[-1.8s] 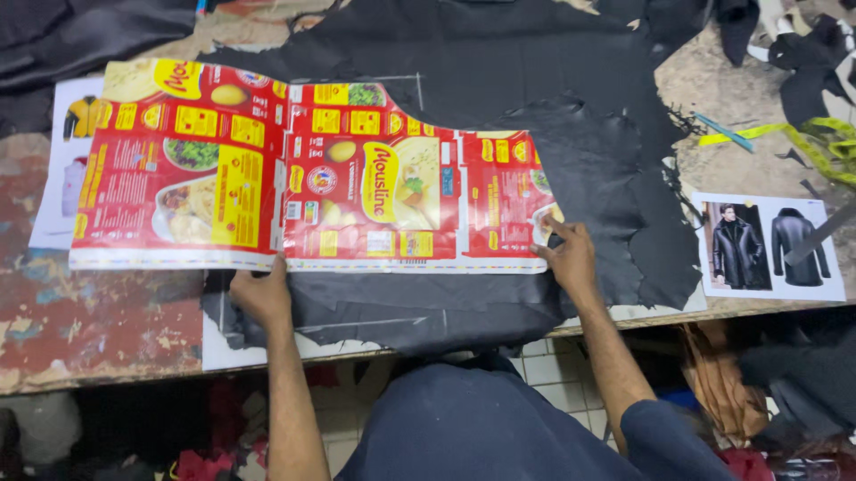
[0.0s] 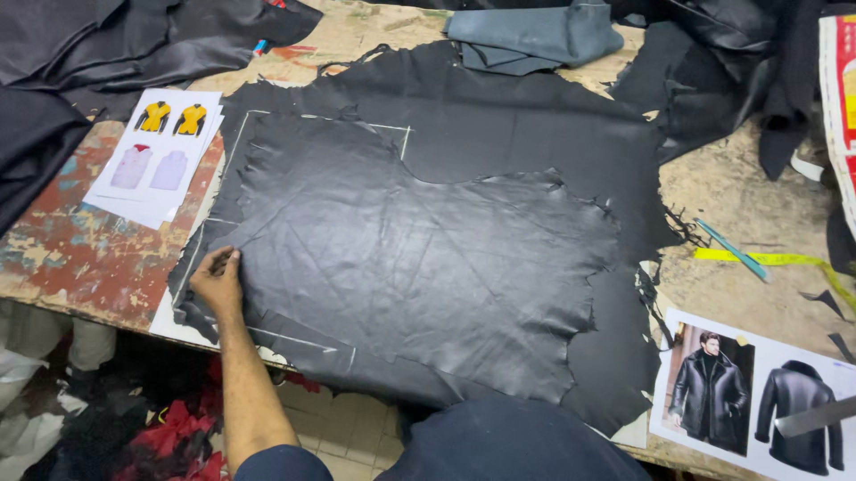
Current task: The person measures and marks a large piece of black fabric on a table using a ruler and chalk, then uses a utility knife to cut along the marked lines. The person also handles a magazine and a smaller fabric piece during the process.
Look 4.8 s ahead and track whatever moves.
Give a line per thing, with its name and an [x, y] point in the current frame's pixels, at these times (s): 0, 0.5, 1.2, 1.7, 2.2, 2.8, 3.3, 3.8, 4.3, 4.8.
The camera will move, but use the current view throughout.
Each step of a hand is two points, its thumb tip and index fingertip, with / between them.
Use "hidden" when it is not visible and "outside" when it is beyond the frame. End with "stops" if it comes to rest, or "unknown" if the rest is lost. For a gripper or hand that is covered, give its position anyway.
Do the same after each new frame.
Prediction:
smaller black leather piece with grey underside: [421, 261] [408, 257] [415, 254] [415, 254] [423, 252] [574, 273] outside outside hidden hidden
teal utility knife: [732, 250] [732, 250] [732, 250] [732, 250] [732, 250] [732, 250] [711, 233] [711, 228] [493, 257] [246, 291]
left hand: [238, 240]/[231, 234] [209, 258]/[192, 258] [201, 264]/[188, 270] [196, 257]/[188, 260] [274, 227]/[271, 228] [526, 430]/[530, 421] [462, 415]/[466, 405] [485, 424]/[486, 414] [364, 369]/[362, 362] [204, 297]/[194, 303]

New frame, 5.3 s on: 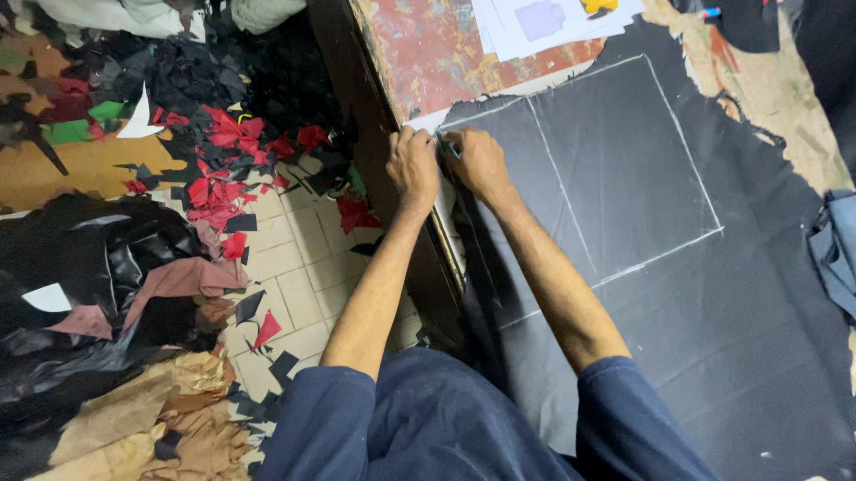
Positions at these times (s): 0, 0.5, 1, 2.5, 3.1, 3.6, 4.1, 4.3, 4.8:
teal utility knife: [451, 147] [448, 155] [472, 213] [523, 385] [528, 386] [527, 388] [532, 388] [539, 397] [442, 322]
left hand: [436, 139]/[428, 136] [431, 139]/[422, 137] [420, 131]/[415, 127] [384, 208]/[377, 196] [438, 359]/[427, 348] [424, 377]/[425, 365] [385, 317]/[391, 308] [372, 238]/[374, 231] [473, 109]/[477, 98]
right hand: [442, 150]/[442, 135] [444, 160]/[442, 138] [466, 216]/[464, 201] [530, 399]/[541, 381] [532, 406]/[543, 388] [532, 405]/[544, 388] [537, 408]/[545, 393] [537, 406]/[549, 397] [440, 328]/[463, 317]

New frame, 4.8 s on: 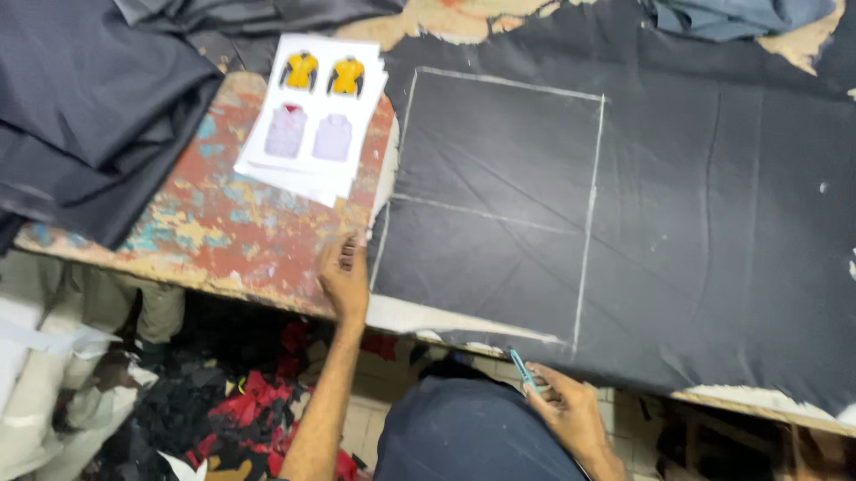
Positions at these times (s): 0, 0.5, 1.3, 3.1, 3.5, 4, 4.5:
teal utility knife: [523, 371] [483, 312] [436, 140] [432, 218] [429, 224] [416, 257] [401, 372]
left hand: [362, 243]/[356, 233] [412, 121]/[387, 84] [440, 70]/[431, 67] [444, 77]/[450, 61] [418, 244]/[439, 198] stops
right hand: [529, 389]/[532, 360] [476, 326]/[487, 301] [433, 148]/[441, 126] [428, 228]/[436, 211] [422, 229]/[433, 211] [410, 266]/[421, 246] [393, 381]/[405, 355]

